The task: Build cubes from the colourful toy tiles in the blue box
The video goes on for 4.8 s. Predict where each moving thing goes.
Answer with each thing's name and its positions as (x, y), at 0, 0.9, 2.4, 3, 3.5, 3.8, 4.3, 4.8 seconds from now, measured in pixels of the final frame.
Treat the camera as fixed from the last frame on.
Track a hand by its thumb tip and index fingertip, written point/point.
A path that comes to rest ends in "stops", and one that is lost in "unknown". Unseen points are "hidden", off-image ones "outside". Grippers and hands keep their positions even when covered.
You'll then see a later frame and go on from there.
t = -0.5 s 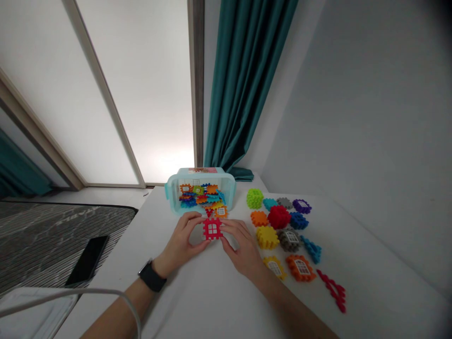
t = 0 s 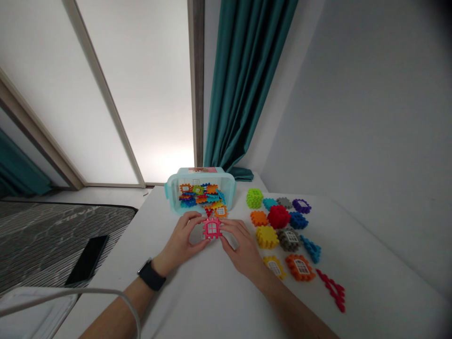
red square window tile: (212, 228) (217, 234) (215, 232) (214, 229) (216, 228) (226, 226) (284, 214) (281, 212)
left hand: (206, 238)/(207, 221) (212, 243)/(214, 238) (208, 241)/(212, 229) (209, 240)/(209, 222) (211, 239)/(211, 221) (222, 236)/(221, 219) (256, 225)/(260, 217) (271, 221)/(275, 216)
right hand: (224, 238)/(217, 230) (222, 234)/(219, 234) (222, 236)/(219, 237) (220, 238)/(218, 220) (220, 239)/(216, 226) (230, 235)/(227, 227) (286, 223)/(281, 210) (291, 219)/(287, 207)

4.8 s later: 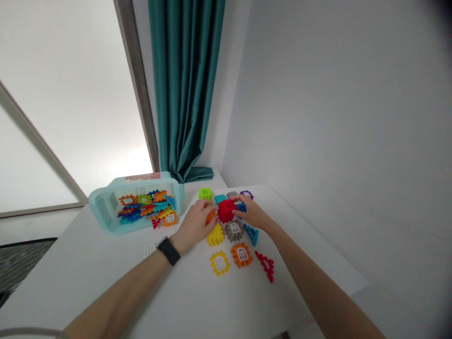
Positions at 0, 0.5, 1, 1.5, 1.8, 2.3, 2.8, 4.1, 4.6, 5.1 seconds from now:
turquoise square tile: hidden hidden hidden hidden hidden hidden hidden (136, 222) (130, 238) (130, 238)
left hand: (214, 218)/(218, 213) (216, 219)/(220, 214) (216, 220)/(220, 216) (213, 220)/(216, 217) (189, 228)/(193, 225) (132, 249)/(139, 243) (131, 253)/(139, 242) (143, 232)/(149, 225) (134, 241)/(144, 222) (134, 239)/(144, 233)
right hand: (235, 211)/(231, 201) (233, 210)/(228, 200) (233, 212)/(228, 200) (234, 210)/(227, 199) (210, 226)/(200, 215) (168, 257)/(161, 248) (154, 263)/(147, 254) (163, 263)/(156, 251) (163, 263)/(156, 251) (164, 253)/(160, 246)

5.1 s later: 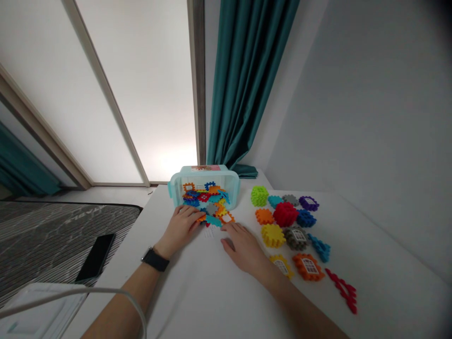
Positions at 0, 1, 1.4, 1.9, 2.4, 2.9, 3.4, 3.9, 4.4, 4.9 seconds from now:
turquoise square tile: (214, 221) (227, 230) (230, 226) (227, 227) (222, 226) (222, 224) stops
orange square tile: (202, 218) (213, 227) (207, 224) (208, 232) stops
left hand: (200, 221)/(207, 217) (216, 236)/(219, 217) (211, 233)/(212, 216) (211, 224)/(215, 223) (216, 226)/(214, 230) (221, 241)/(217, 218) (214, 236)/(217, 216) stops
right hand: (226, 240)/(221, 232) (224, 243)/(222, 221) (228, 236)/(225, 213) (225, 237)/(223, 214) (227, 234)/(223, 217) (229, 227)/(228, 212) (227, 234)/(222, 216) (228, 235)/(222, 215) (228, 235)/(221, 220) (228, 234)/(225, 216)

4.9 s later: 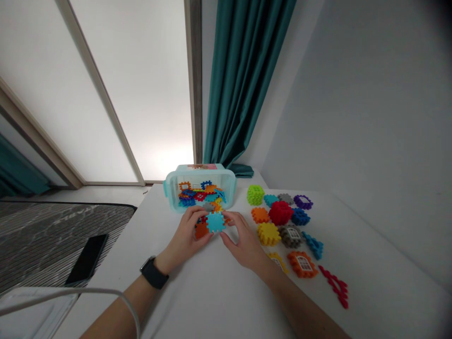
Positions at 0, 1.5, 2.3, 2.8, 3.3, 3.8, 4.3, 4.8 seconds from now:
turquoise square tile: (215, 222) (215, 223) (215, 224) (217, 225) (218, 225) (239, 220) (282, 201) (280, 198)
left hand: (211, 232)/(211, 216) (211, 233)/(209, 216) (212, 233)/(210, 217) (214, 235)/(211, 219) (215, 234)/(212, 219) (237, 232)/(235, 215) (269, 212)/(271, 196) (264, 200)/(269, 195)
right hand: (223, 233)/(221, 215) (225, 235)/(219, 220) (226, 233)/(222, 215) (225, 238)/(219, 216) (226, 234)/(221, 214) (249, 230)/(243, 222) (293, 210)/(288, 202) (290, 204)/(285, 196)

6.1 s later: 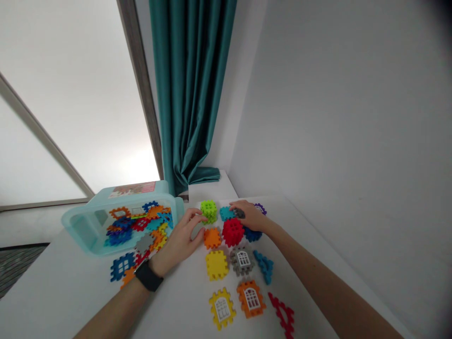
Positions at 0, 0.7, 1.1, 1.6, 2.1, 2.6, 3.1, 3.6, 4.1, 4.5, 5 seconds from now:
orange square tile: (129, 277) (129, 277) (129, 277) (131, 281) (132, 280) (130, 290) (130, 287) (132, 282) (132, 281) (133, 281) (129, 284)
left hand: (203, 229)/(208, 224) (189, 243)/(195, 241) (144, 258)/(149, 258) (118, 286)/(126, 272) (127, 297)/(129, 274) (123, 308)/(125, 278) (120, 309)/(119, 281) (119, 301)/(121, 276) (116, 295)/(119, 277) (117, 302)/(118, 277) (114, 303)/(115, 280)
right hand: (237, 219)/(230, 211) (215, 231)/(204, 222) (175, 258)/(165, 249) (147, 288)/(140, 277) (147, 299)/(133, 283) (136, 305)/(121, 278) (137, 304)/(128, 274) (140, 297)/(133, 269) (141, 296)/(128, 276) (141, 297)/(129, 274) (137, 301)/(133, 272)

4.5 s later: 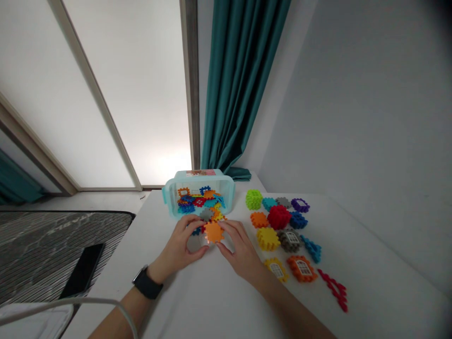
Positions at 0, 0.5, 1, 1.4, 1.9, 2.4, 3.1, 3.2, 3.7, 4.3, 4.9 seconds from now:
orange square tile: (213, 232) (211, 233) (212, 234) (219, 239) (212, 235) (214, 235) (234, 231) (241, 231) (258, 217) (262, 216) (261, 218)
left hand: (204, 243)/(207, 225) (203, 243)/(206, 226) (207, 243)/(204, 233) (210, 248)/(211, 232) (209, 247)/(208, 231) (211, 245)/(210, 230) (225, 242)/(227, 225) (228, 239)/(231, 224) (252, 228)/(251, 214) (257, 222)/(257, 214) (258, 225)/(256, 216)
right hand: (221, 242)/(217, 223) (219, 244)/(218, 223) (219, 240)/(215, 233) (221, 236)/(223, 216) (221, 244)/(216, 223) (223, 246)/(216, 225) (247, 240)/(237, 225) (253, 240)/(243, 225) (282, 226)/(276, 208) (301, 221)/(295, 209) (301, 222)/(294, 211)

